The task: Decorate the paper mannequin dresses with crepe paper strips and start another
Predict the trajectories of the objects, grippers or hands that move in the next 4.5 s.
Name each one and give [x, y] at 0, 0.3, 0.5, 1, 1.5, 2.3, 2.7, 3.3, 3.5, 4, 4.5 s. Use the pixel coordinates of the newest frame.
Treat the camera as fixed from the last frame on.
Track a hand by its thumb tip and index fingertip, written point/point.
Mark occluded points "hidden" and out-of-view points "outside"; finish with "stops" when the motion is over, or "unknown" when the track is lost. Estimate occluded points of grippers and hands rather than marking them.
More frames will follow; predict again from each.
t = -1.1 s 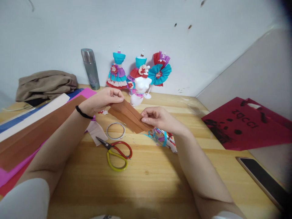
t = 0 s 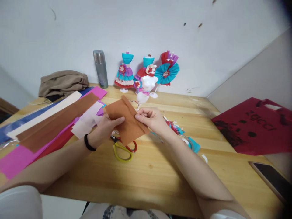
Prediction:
small brown crepe paper piece: [127, 120] [119, 122] [115, 122] [115, 123] [110, 119] [114, 124] [113, 126] [114, 126] [115, 126] stops
scissors with yellow and red handles: [123, 149] [123, 149] [123, 149] [120, 151] [134, 151] [149, 146] [149, 147] [149, 147] [149, 146] [150, 147] [149, 150]
left hand: [128, 118]/[126, 113] [120, 121]/[119, 118] [116, 122]/[115, 119] [114, 122]/[112, 119] [108, 118]/[107, 114] [113, 122]/[111, 119] [115, 126]/[113, 125] [115, 127]/[113, 124] [115, 127]/[113, 125] [116, 127]/[114, 127] [117, 129]/[115, 124]
right hand: [133, 117]/[137, 119] [127, 121]/[131, 123] [126, 120]/[132, 125] [124, 153]/[120, 144] [136, 157]/[134, 146] [141, 152]/[146, 136] [145, 149]/[147, 137] [146, 148]/[146, 139] [148, 147]/[146, 140] [149, 146]/[146, 141] [142, 150]/[146, 144]

